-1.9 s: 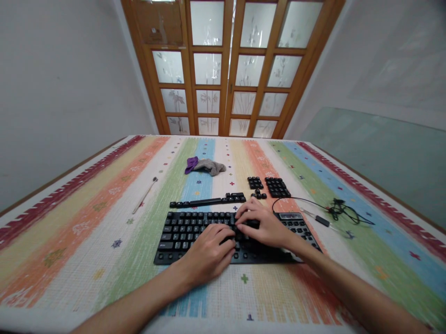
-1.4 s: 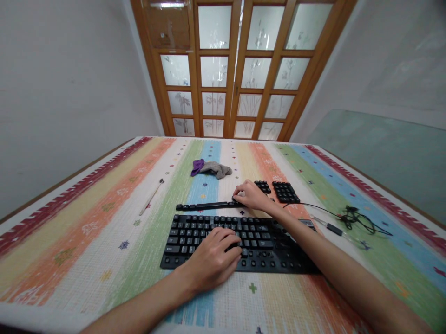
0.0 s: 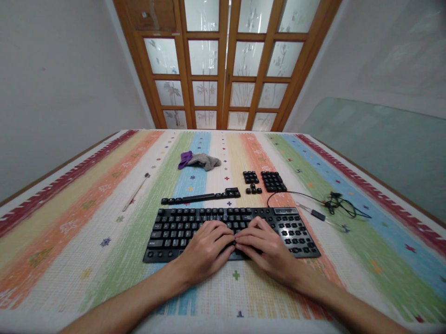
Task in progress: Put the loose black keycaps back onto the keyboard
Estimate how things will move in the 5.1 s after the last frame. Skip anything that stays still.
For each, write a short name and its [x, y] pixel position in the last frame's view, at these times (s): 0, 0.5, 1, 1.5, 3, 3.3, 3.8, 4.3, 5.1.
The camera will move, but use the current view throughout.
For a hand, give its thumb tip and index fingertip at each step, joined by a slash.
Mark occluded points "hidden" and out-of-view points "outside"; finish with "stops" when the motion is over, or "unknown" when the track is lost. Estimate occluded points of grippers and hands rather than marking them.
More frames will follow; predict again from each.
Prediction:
wide black Shift keycap: [233, 190] [233, 190] [233, 190] [233, 190] [240, 210] [247, 240] stops
left hand: [234, 246]/[237, 242] [233, 247]/[237, 243] [234, 246]/[237, 244] [231, 247]/[234, 248] [229, 244]/[235, 237] [237, 248]/[243, 237] [244, 245]/[247, 243] [244, 246]/[248, 245] [242, 245]/[245, 247]
right hand: [240, 245]/[234, 246] [244, 244]/[233, 247] [242, 245]/[235, 246] [240, 248]/[235, 253] [249, 211]/[247, 209] [259, 244]/[252, 242] [260, 244]/[251, 244] [262, 245]/[252, 245] [260, 242]/[258, 251]

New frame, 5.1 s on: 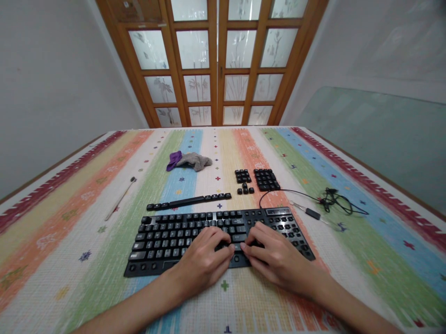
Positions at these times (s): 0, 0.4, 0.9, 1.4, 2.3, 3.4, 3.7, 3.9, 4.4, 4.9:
small black keycap: [151, 207] [151, 207] [151, 207] [151, 207] [151, 207] [127, 268] [130, 268] stops
left hand: [231, 253]/[234, 254] [231, 253]/[234, 256] [232, 259]/[238, 254] [165, 223]/[170, 216] [151, 210]/[151, 208] [116, 276]/[125, 269] [119, 275]/[128, 269] [120, 275]/[132, 267] [120, 275]/[131, 267] [127, 279]/[137, 272]
right hand: [249, 249]/[248, 258] [255, 249]/[244, 258] [251, 246]/[242, 249] [247, 244]/[239, 248] [241, 236]/[244, 244] [242, 241]/[239, 243] stops

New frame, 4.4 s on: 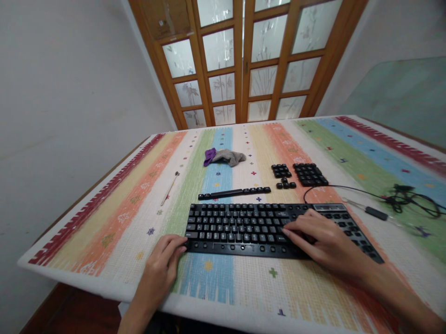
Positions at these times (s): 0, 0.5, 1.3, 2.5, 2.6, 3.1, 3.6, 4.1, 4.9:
small black keycap: [201, 197] [201, 197] [201, 197] [202, 196] [201, 196] [193, 206] [196, 244] [194, 243] [192, 242]
left hand: [181, 247]/[188, 243] [188, 250]/[193, 247] [197, 254]/[193, 244] [200, 197]/[202, 198] [200, 198]/[202, 197] [192, 208]/[194, 204] [191, 248]/[198, 245] [187, 246]/[195, 243] [187, 247]/[190, 240]

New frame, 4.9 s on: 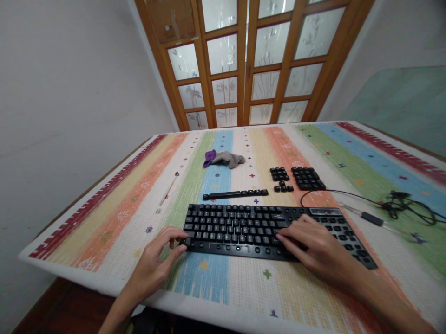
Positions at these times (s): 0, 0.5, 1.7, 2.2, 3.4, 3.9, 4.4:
small black keycap: [206, 197] [206, 197] [206, 197] [206, 197] [206, 196] [204, 194] [197, 232]
left hand: [183, 245]/[187, 240] [179, 244]/[184, 240] [184, 248]/[198, 241] [191, 248]/[198, 244] [206, 194]/[206, 193] [202, 198]/[204, 196] [192, 234]/[196, 230]

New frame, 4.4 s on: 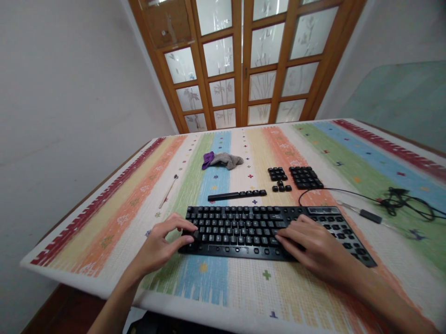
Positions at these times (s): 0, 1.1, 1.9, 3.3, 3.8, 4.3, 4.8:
small black keycap: [196, 235] [200, 247] [196, 248] [199, 247] hidden hidden hidden
long black spacebar: [224, 196] [224, 196] [224, 196] [226, 208] [231, 251] stops
left hand: [191, 237]/[194, 232] [197, 250]/[204, 249] [199, 256]/[204, 254] [212, 211]/[216, 208] [215, 251]/[223, 246] [216, 250]/[218, 247] [215, 250]/[218, 247]
right hand: [282, 236]/[278, 241] [282, 236]/[279, 242] [282, 237]/[278, 242] [247, 216]/[242, 210] [245, 259]/[241, 253] stops

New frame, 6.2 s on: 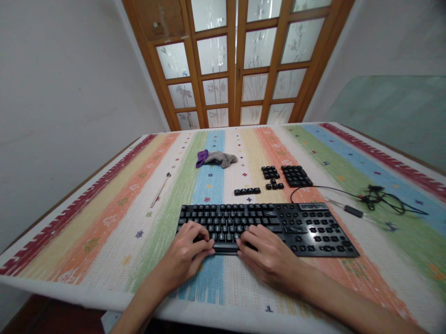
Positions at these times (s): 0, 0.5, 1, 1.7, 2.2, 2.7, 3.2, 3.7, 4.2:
left hand: [211, 247]/[213, 251] [213, 252]/[216, 249] [221, 228]/[217, 234] [233, 193]/[232, 188] [232, 195]/[230, 191] [216, 257]/[214, 253] [222, 250]/[219, 248] [223, 250]/[216, 251] [222, 251]/[214, 252]
right hand: [242, 250]/[239, 252] [239, 252]/[239, 256] [246, 251]/[246, 254] [239, 278]/[227, 264] [243, 258]/[232, 253] [244, 247]/[241, 250] [238, 246]/[240, 245] [240, 249]/[242, 251] [243, 249]/[246, 251]

